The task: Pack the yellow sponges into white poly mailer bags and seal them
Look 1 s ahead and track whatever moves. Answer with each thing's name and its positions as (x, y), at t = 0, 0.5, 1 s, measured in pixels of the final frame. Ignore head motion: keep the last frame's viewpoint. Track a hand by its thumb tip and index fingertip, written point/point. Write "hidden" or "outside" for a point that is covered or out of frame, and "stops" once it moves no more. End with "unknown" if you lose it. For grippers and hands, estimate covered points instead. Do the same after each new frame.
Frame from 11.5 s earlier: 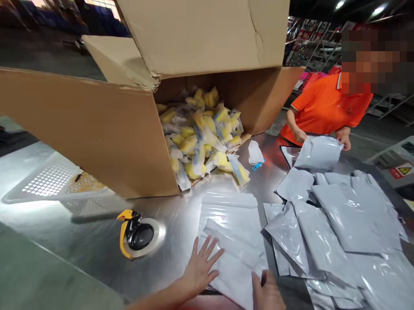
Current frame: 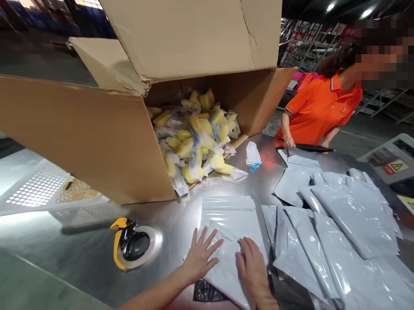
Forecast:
white poly mailer bag: (226, 265) (219, 264) (218, 268)
left hand: (214, 257)/(222, 241) (203, 247)/(208, 234) (207, 230)/(207, 241)
right hand: (241, 255)/(240, 247) (212, 228)/(212, 228) (210, 236)/(207, 241)

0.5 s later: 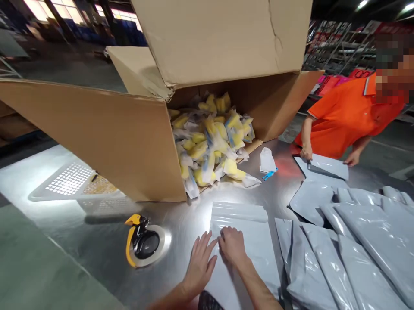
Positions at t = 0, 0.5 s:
left hand: (211, 252)/(217, 240) (216, 236)/(215, 247)
right hand: (221, 234)/(221, 234) (219, 242)/(216, 247)

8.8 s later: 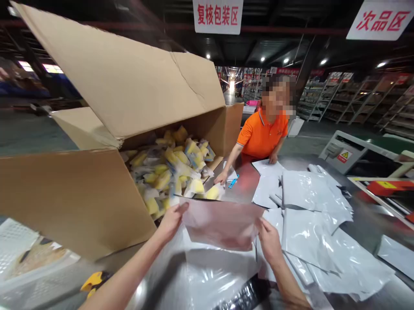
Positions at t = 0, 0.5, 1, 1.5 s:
white poly mailer bag: (220, 224) (217, 294) (227, 298) (221, 291)
right hand: (255, 222)/(254, 231) (248, 296)/outside (251, 302)/outside (204, 258)/(202, 259)

